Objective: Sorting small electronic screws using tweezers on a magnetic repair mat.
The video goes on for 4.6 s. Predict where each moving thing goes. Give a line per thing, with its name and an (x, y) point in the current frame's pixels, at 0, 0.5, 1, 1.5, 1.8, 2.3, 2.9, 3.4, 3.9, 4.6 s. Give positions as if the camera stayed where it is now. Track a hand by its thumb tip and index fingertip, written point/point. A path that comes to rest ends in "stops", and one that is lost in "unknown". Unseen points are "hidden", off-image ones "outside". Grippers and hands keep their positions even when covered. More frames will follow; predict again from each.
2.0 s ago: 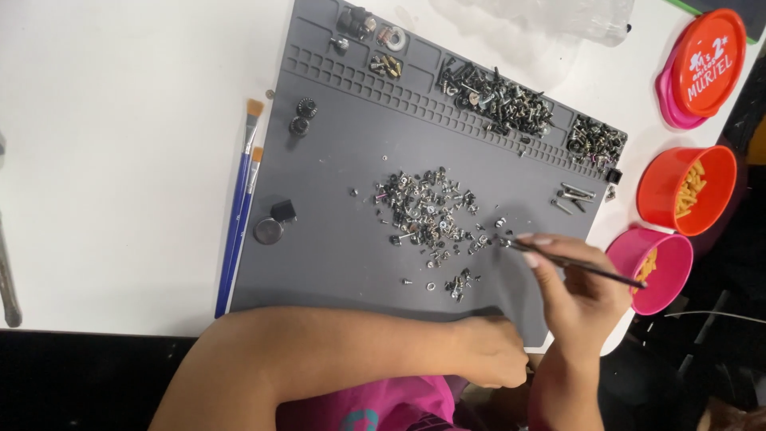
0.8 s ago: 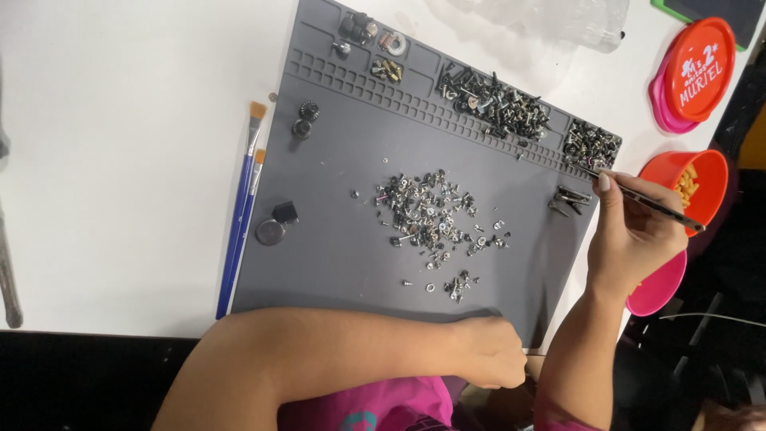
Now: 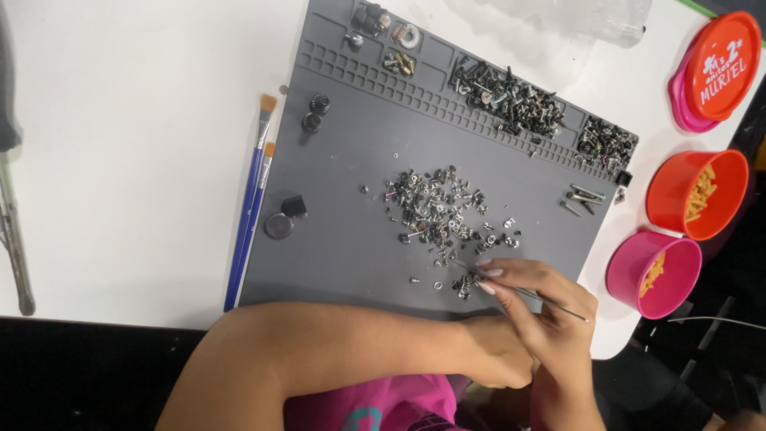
black metal tweezers: (522, 291) (673, 204) (566, 275) (514, 294) (657, 247) (657, 240) (536, 312) (555, 308) (672, 207) (530, 327)
left hand: (504, 366)/(504, 363) (498, 356)/(486, 360) (504, 369)/(512, 364) (502, 369)/(495, 376) (498, 359)/(484, 366) (494, 355)/(485, 360) (489, 375)/(487, 367) (496, 370)/(487, 369) (495, 356)/(483, 362) (488, 362)/(480, 363)
right hand: (485, 288)/(491, 280) (632, 175)/(646, 185) (516, 263)/(535, 257) (475, 289)/(486, 283) (608, 212)/(627, 220) (618, 208)/(634, 213) (499, 307)/(510, 296) (516, 299)/(522, 295) (642, 179)/(652, 188) (495, 320)/(501, 314)

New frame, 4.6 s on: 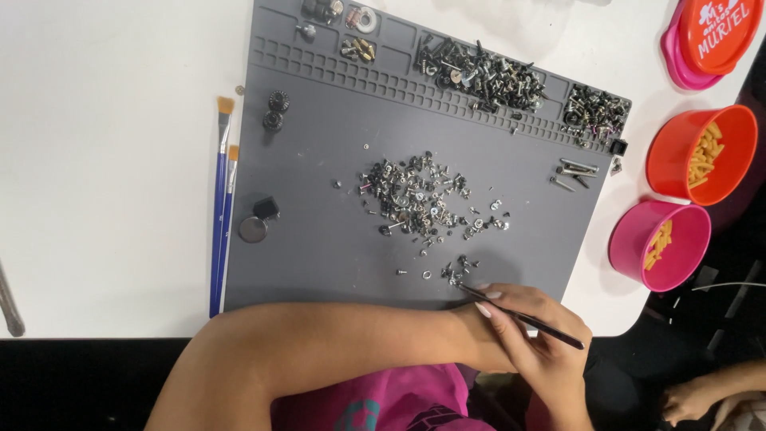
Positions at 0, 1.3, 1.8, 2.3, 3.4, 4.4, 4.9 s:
black metal tweezers: (522, 316) (523, 331) (673, 184) (573, 295) (649, 227) (680, 193) (573, 286)
right hand: (487, 311)/(492, 304) (493, 320)/(493, 318) (636, 155)/(649, 163) (534, 296)/(537, 286) (594, 209)/(615, 207) (635, 165)/(650, 172) (527, 286)/(537, 279)

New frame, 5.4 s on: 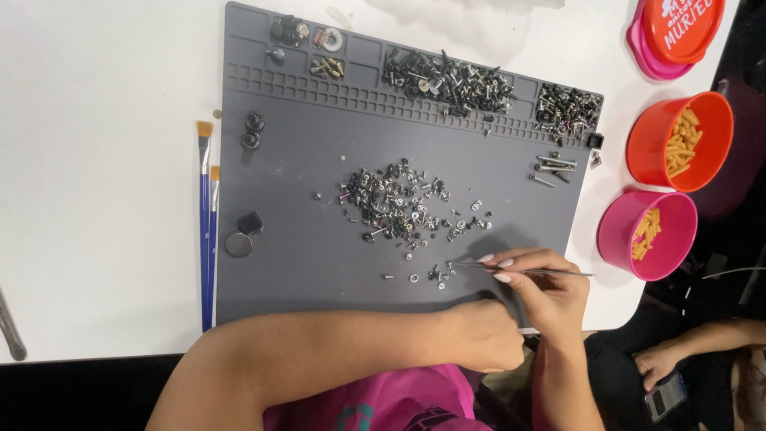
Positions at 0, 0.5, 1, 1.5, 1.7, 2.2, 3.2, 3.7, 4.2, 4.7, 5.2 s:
black metal tweezers: (524, 269) (522, 266) (517, 259) (643, 160) (661, 193) (506, 278) (592, 239) (494, 296) (560, 257) (651, 168) (499, 298)
right hand: (500, 273)/(503, 273) (502, 272)/(508, 268) (499, 264)/(503, 261) (613, 142)/(617, 148) (614, 168)/(636, 170) (485, 284)/(476, 286) (544, 234)/(556, 230) (479, 295)/(461, 299) (522, 256)/(526, 258) (614, 146)/(630, 149) (467, 302)/(473, 289)

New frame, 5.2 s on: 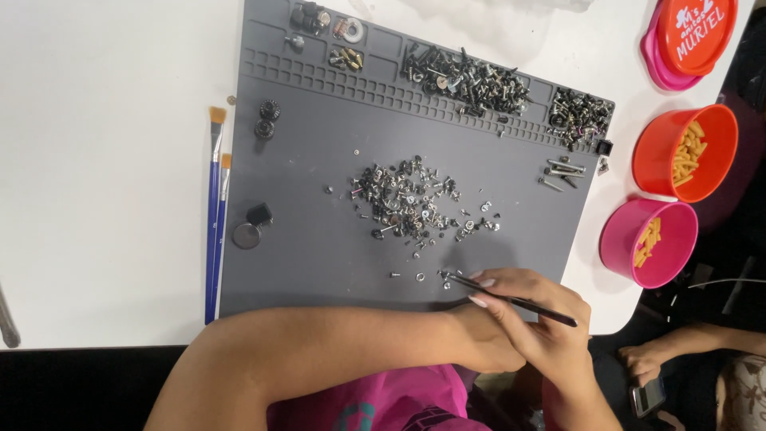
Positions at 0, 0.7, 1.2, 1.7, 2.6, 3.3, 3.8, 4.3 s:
black metal tweezers: (511, 299) (645, 183) (579, 241) (498, 303) (625, 233) (520, 296) (647, 176) (520, 300)
left hand: (496, 350)/(493, 349) (499, 346)/(485, 352) (502, 350)/(495, 353) (461, 308)/(464, 282) (497, 346)/(487, 353) (500, 353)/(495, 352) (498, 343)/(487, 352) (497, 352)/(488, 352)
right hand: (478, 302)/(486, 289) (622, 157)/(633, 168) (534, 236)/(552, 229) (477, 296)/(487, 287) (575, 213)/(596, 215) (484, 296)/(493, 287) (612, 150)/(627, 156) (485, 298)/(495, 288)

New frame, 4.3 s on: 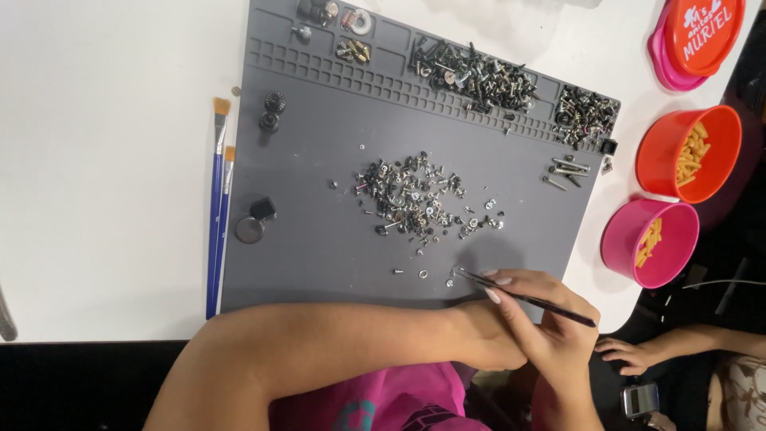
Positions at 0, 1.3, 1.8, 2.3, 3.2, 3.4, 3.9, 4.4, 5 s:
black metal tweezers: (527, 298) (541, 282) (538, 256) (655, 161) (517, 262) (537, 241) (582, 229) (665, 183) (498, 258)
small wide-head silver screw: (449, 283) (449, 283) (449, 283) (449, 283) (452, 281) (475, 264) (517, 229) hidden hidden
right hand: (492, 296)/(502, 286) (521, 287)/(521, 287) (519, 263)/(525, 260) (625, 141)/(635, 147) (499, 273)/(502, 271) (522, 247)/(528, 243) (554, 226)/(564, 223) (639, 157)/(649, 163) (476, 265)/(482, 261)

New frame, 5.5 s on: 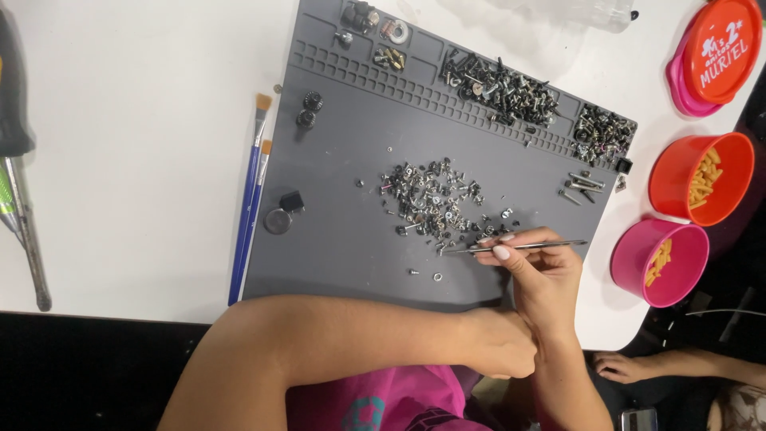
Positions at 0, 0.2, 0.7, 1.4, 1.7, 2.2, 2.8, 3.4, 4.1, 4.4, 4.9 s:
black metal tweezers: (515, 247) (513, 249) (610, 237) (584, 264) (535, 268) (537, 249) (549, 253) (615, 134) (526, 267) (514, 273) (509, 263)
left hand: (511, 357)/(502, 356) (511, 358)/(501, 355) (502, 354)/(491, 358) (504, 354)/(491, 355) (509, 357)/(498, 357) (508, 354)/(497, 358) (506, 353)/(494, 357) (496, 350)/(488, 355) (510, 360)/(502, 353) stops
right hand: (497, 250)/(508, 248) (494, 253)/(504, 252) (579, 226)/(596, 227) (545, 257)/(562, 257) (505, 267)/(518, 265) (522, 250)/(529, 246) (540, 254)/(546, 250) (585, 113)/(597, 123) (489, 274)/(499, 266) (489, 277)/(482, 279) (487, 265)/(479, 268)

